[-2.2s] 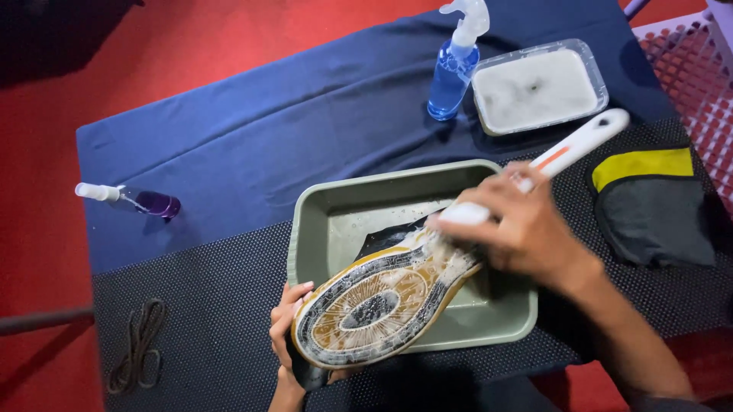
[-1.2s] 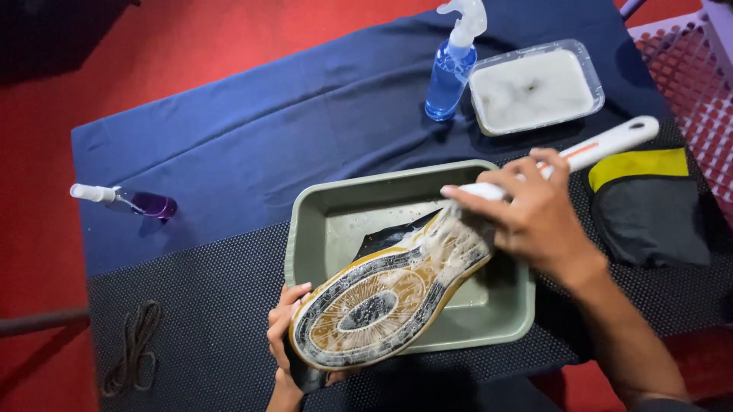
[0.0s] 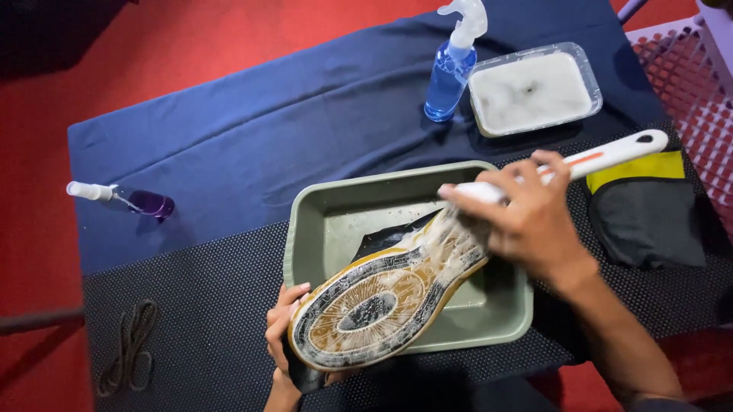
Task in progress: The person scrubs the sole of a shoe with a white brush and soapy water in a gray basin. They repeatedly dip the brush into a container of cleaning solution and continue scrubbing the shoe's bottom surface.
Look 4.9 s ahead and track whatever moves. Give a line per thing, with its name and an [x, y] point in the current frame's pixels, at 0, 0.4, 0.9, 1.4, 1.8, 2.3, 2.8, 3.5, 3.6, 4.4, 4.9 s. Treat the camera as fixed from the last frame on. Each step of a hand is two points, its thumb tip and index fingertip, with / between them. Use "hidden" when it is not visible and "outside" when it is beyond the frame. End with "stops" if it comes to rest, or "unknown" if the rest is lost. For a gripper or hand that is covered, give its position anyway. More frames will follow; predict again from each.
white brush with orange stripe: [557, 169] [532, 187] [552, 176] [570, 171] [549, 183] [567, 178] [569, 177] [540, 193] [553, 169] [534, 178] [514, 189]
left hand: [345, 375]/[296, 310] [338, 378]/[295, 311] [340, 375]/[295, 309] [344, 377]/[295, 313] [344, 376]/[295, 311] [344, 377]/[295, 312] [351, 373]/[295, 311] [343, 379]/[297, 312] [348, 373]/[297, 311] [345, 375]/[295, 311] [323, 337]/[296, 311]
right hand: [464, 214]/[443, 189] [479, 226]/[425, 228] [490, 230]/[441, 211] [502, 207]/[460, 183] [488, 225]/[439, 212] [479, 214]/[447, 191] [477, 205]/[454, 180] [464, 232]/[427, 241] [501, 201]/[451, 208] [478, 215]/[438, 226] [452, 232]/[415, 231]

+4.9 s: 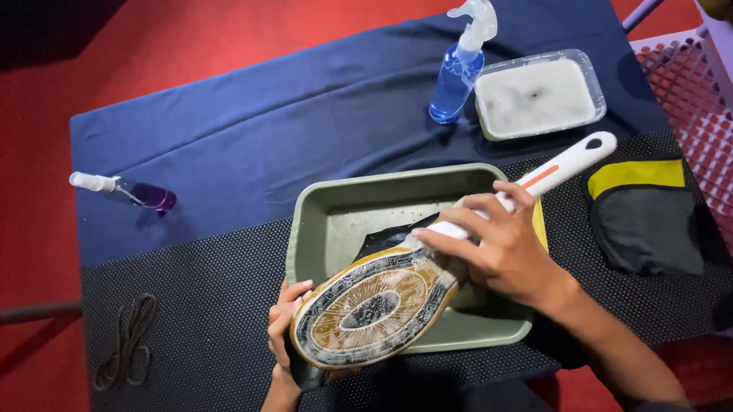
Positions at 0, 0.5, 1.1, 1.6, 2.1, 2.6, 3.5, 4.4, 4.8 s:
white brush with orange stripe: [518, 191] [533, 162] [551, 186] [572, 186] [585, 198] [582, 192] [556, 184] [572, 169] [548, 177]
left hand: [324, 335]/[298, 309] [341, 373]/[295, 309] [333, 360]/[296, 309] [317, 323]/[297, 307] [348, 369]/[299, 309] [358, 376]/[301, 322] [293, 326]/[286, 332] [307, 341]/[291, 329] [346, 384]/[292, 331]
right hand: [455, 233]/[419, 231] [480, 224]/[424, 196] [491, 235]/[444, 209] [492, 227]/[458, 216] [521, 240]/[484, 243] [526, 224]/[486, 225] [483, 252]/[454, 245] [516, 214]/[473, 213] [509, 237]/[458, 229]

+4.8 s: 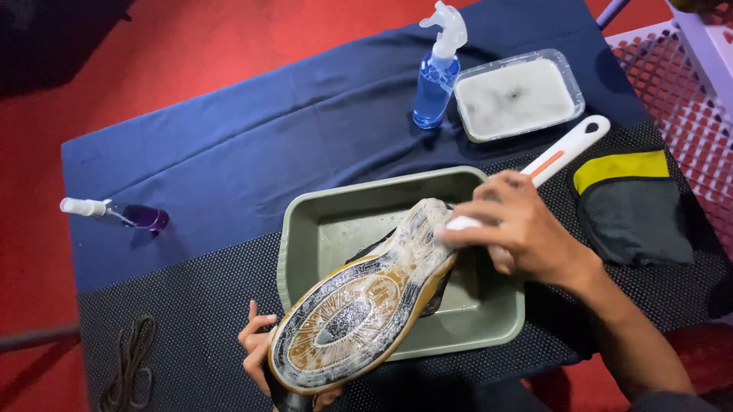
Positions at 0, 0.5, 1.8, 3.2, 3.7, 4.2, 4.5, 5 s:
white brush with orange stripe: [528, 177] [525, 167] [554, 208] [506, 199] [486, 188] [498, 185] [514, 200] [515, 209]
left hand: [336, 395]/[282, 344] [336, 395]/[282, 346] [311, 345]/[286, 335] [317, 337]/[284, 334] [321, 339]/[286, 334] [318, 342]/[286, 336] [322, 342]/[284, 334] [314, 335]/[286, 329]
right hand: [495, 238]/[442, 233] [486, 215]/[436, 212] [482, 232]/[457, 214] [435, 249]/[417, 246] [440, 247]/[408, 248] [459, 240]/[424, 239] [464, 270]/[440, 254] [476, 283]/[445, 259]

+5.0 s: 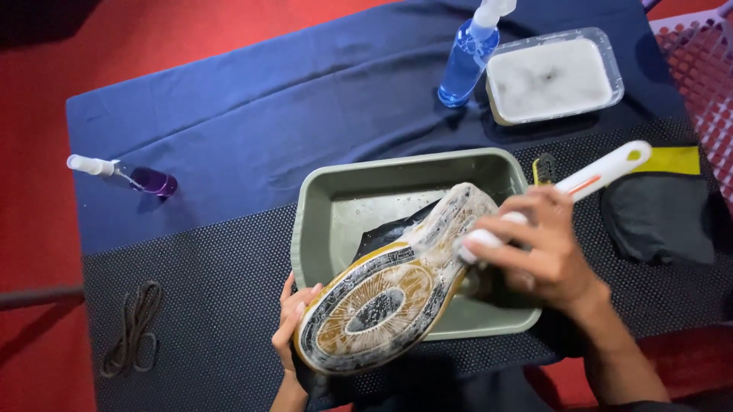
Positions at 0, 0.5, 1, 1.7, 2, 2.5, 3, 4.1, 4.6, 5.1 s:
white brush with orange stripe: [557, 197] [546, 212] [539, 229] [583, 195] [584, 209] [594, 198] [589, 180] [559, 175] [557, 152] [553, 145]
left hand: [325, 312]/[298, 304] [328, 310]/[296, 305] [336, 313]/[297, 307] [330, 312]/[298, 301] [332, 312]/[295, 307] [300, 310]/[312, 288] [332, 313]/[295, 310] [327, 314]/[293, 309] [325, 314]/[297, 314] [321, 318]/[299, 313]
right hand: [507, 272]/[471, 245] [498, 290]/[462, 268] [459, 299]/[450, 292] [510, 231]/[487, 234] [506, 243]/[475, 249] [516, 231]/[487, 236] [522, 224]/[492, 210] [500, 218]/[470, 211] [508, 197]/[475, 188] [496, 193]/[466, 178]

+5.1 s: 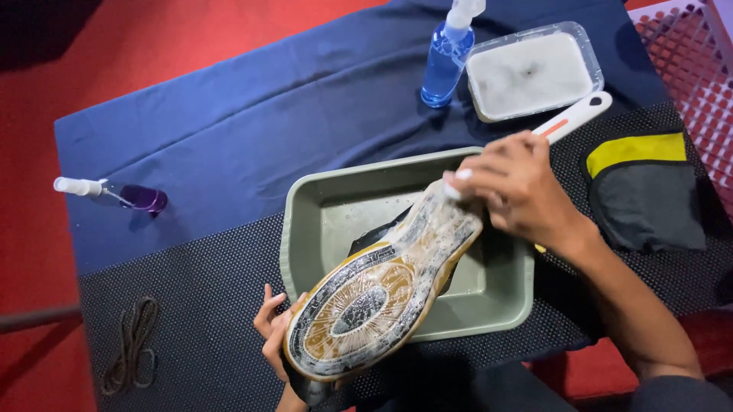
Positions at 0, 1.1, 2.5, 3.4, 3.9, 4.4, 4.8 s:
white brush with orange stripe: [531, 141] [534, 150] [509, 175] [528, 189] [527, 170] [541, 157] [533, 180]
right hand: [479, 191]/[448, 177] [468, 188]/[431, 169] [436, 222]/[409, 223] [481, 230]/[439, 221] [484, 237]/[449, 234] [509, 203]/[472, 215] [508, 278]/[457, 256]

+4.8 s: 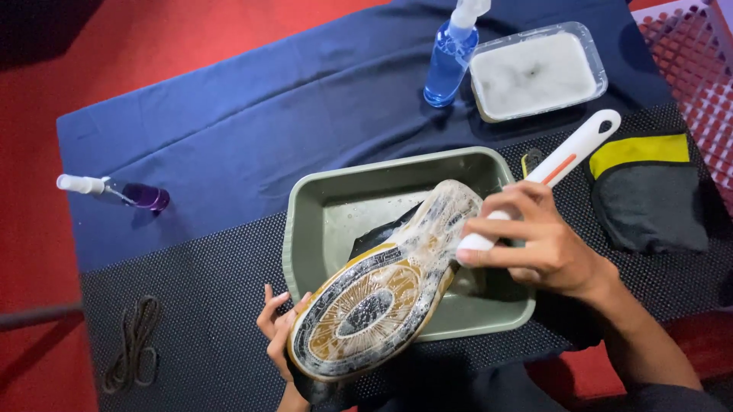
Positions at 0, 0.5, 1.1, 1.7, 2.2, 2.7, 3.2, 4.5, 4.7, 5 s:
white brush with orange stripe: [538, 183] [562, 162] [549, 177] [548, 162] [526, 188] [532, 182] [544, 157] [537, 144] [540, 150] [559, 173]
right hand: [513, 281]/[460, 258] [500, 241]/[465, 229] [496, 242]/[459, 248] [515, 218]/[471, 221] [500, 287]/[446, 264] [484, 257]/[445, 244] [503, 201]/[458, 194] [457, 184]/[437, 170] [470, 186]/[438, 172] [471, 184]/[454, 161]

